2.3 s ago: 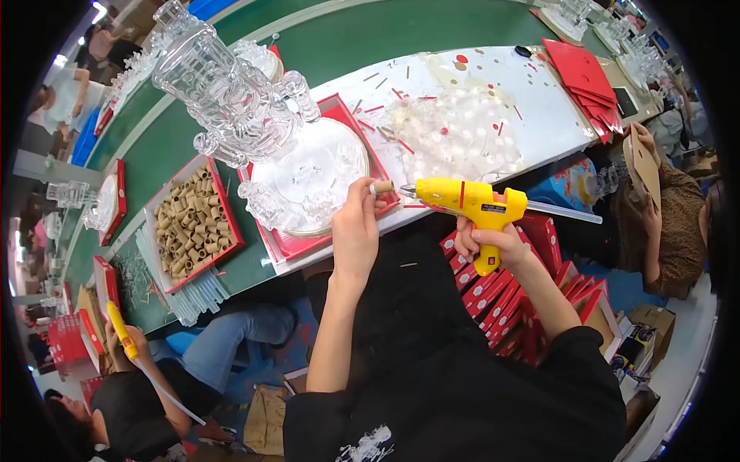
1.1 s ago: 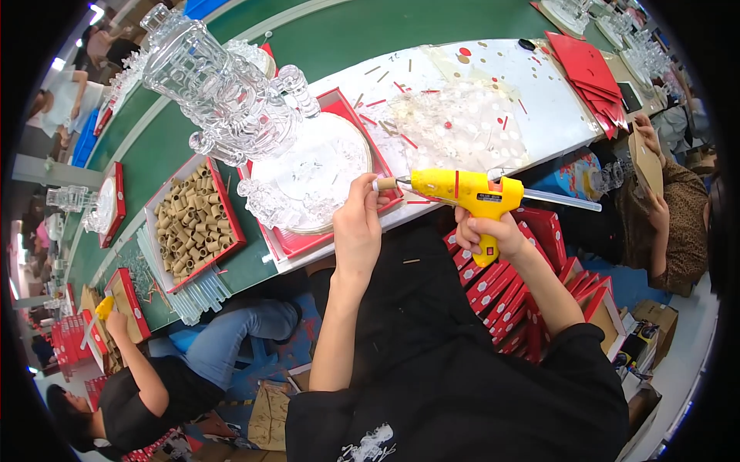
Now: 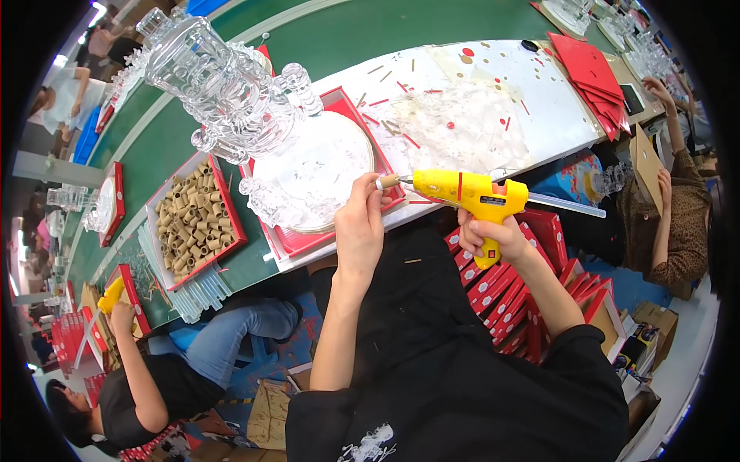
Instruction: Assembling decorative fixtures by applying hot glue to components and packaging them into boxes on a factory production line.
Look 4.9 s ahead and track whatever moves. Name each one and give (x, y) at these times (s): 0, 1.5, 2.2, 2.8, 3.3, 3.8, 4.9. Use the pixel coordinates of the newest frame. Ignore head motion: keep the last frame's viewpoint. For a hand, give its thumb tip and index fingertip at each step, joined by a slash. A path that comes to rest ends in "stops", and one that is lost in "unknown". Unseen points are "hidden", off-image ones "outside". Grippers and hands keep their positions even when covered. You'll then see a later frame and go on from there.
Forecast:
yellow hot glue gun: (479, 199) (495, 114) (496, 127) (497, 128) (495, 127) (495, 127) (485, 128)
small cardboard tube: (388, 181) hidden (386, 197) hidden hidden hidden hidden
clear nutcracker figurine in red box base: (299, 156) (299, 156) (299, 156) (299, 156) (299, 156) (299, 156) (239, 64)
left hand: (375, 190)/(376, 177) (376, 198)/(371, 183) (370, 207)/(368, 199) (385, 201)/(383, 202) (393, 202)/(387, 199) (398, 210)/(391, 198) outside
right hand: (473, 227)/(463, 222) (487, 129)/(478, 123) (481, 141)/(475, 134) (481, 142)/(475, 136) (480, 141)/(475, 135) (480, 140)/(474, 134) (470, 141)/(468, 134)

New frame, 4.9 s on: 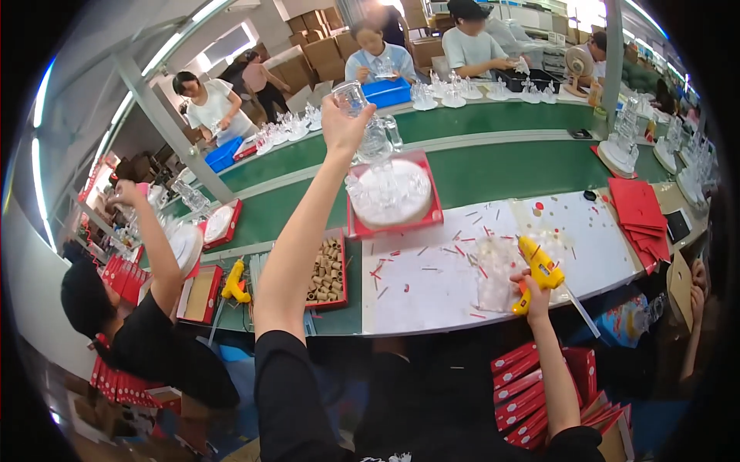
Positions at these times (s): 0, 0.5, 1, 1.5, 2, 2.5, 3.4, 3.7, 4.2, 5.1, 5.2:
yellow hot glue gun: (539, 267) (541, 264) (542, 265) (552, 268) (550, 263) (556, 262) (544, 266) (545, 269) (543, 270) (560, 259) (560, 260)
clear nutcracker figurine in red box base: (387, 180) (385, 162) (388, 161) (391, 163) (369, 172) stops
left hand: (377, 110)/(349, 101) (373, 122)/(352, 108) (397, 176)/(396, 177) (409, 205)/(411, 195) (437, 228)/(431, 215) (436, 248)/(435, 243) (428, 251)/(428, 246) (437, 254)/(434, 244) (424, 246)/(427, 247) (433, 251)/(437, 247) (434, 251)/(437, 247)
right hand: (526, 276)/(526, 271) (528, 276)/(528, 271) (529, 277)/(529, 271) (539, 278)/(536, 272) (541, 273)/(538, 269) (546, 270)/(543, 265) (530, 273)/(530, 269) (530, 275)/(529, 270) (527, 275)/(528, 268) (550, 268)/(547, 262) (550, 268)/(548, 263)

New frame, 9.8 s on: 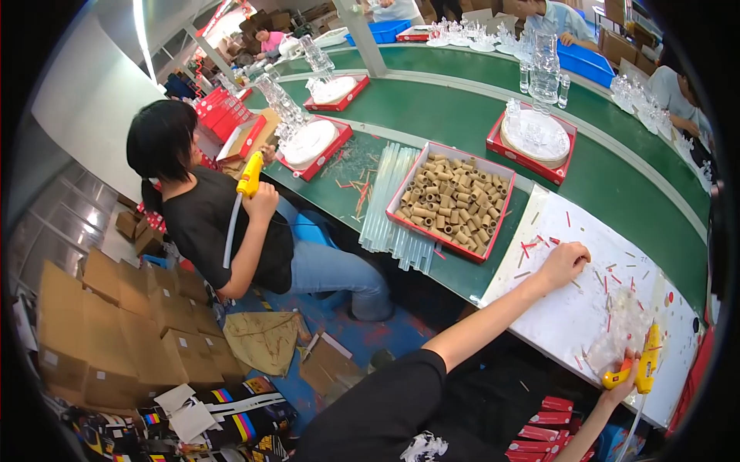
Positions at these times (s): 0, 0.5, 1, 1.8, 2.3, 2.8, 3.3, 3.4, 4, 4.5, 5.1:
yellow hot glue gun: (647, 360) (646, 361) (647, 362) (650, 363) (641, 366) (645, 344) (649, 354) stops
empty red cardboard box tray: hidden hidden hidden hidden outside outside outside outside hidden (698, 323) (629, 281)
left hand: (582, 259)/(585, 260) (587, 270)/(589, 262) (588, 290)/(594, 259) (586, 297)/(594, 272) (580, 275)/(575, 270) (571, 252)/(573, 251) (579, 244)/(580, 242) (578, 249)/(580, 247) (577, 249)/(578, 247) (573, 234)/(578, 236) (557, 210)/(558, 205)
right hand: (636, 361)/(637, 352) (635, 363)/(637, 352) (637, 362)/(638, 353) (639, 363)/(640, 355) (627, 359)/(629, 353) (641, 334)/(635, 330) outside outside unknown

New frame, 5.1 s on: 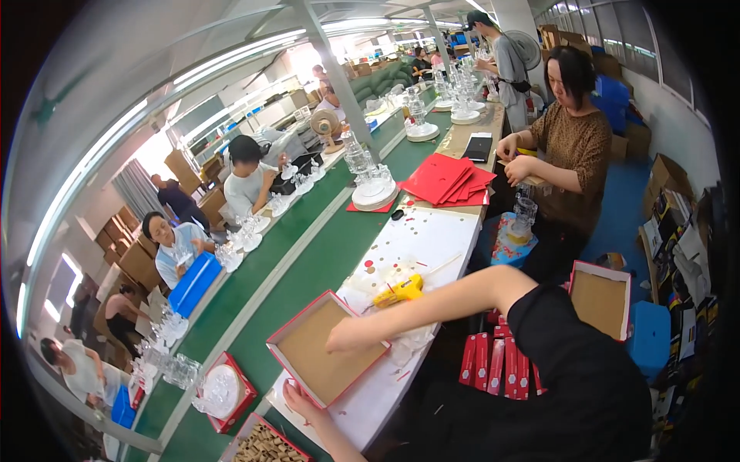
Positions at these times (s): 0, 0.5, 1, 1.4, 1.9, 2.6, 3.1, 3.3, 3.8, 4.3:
empty red cardboard box tray: (326, 348) (327, 365) (358, 389) (353, 368) (337, 374) (350, 382) (355, 384) (353, 387) (342, 387) (349, 379)
left hand: (286, 384)/(287, 377) (278, 398)/(287, 377) (279, 395)/(287, 379) (299, 385)/(290, 380) (293, 394)/(284, 387) (290, 382)/(284, 376) (292, 389)/(288, 381) (291, 390)/(286, 382) (299, 395)/(287, 384) (293, 391)/(288, 384)
right hand: (341, 358)/(336, 351) (334, 405)/(330, 400) (424, 403)/(405, 409) (384, 388)/(380, 388) (357, 376)/(354, 372) (455, 236)/(454, 235) stops

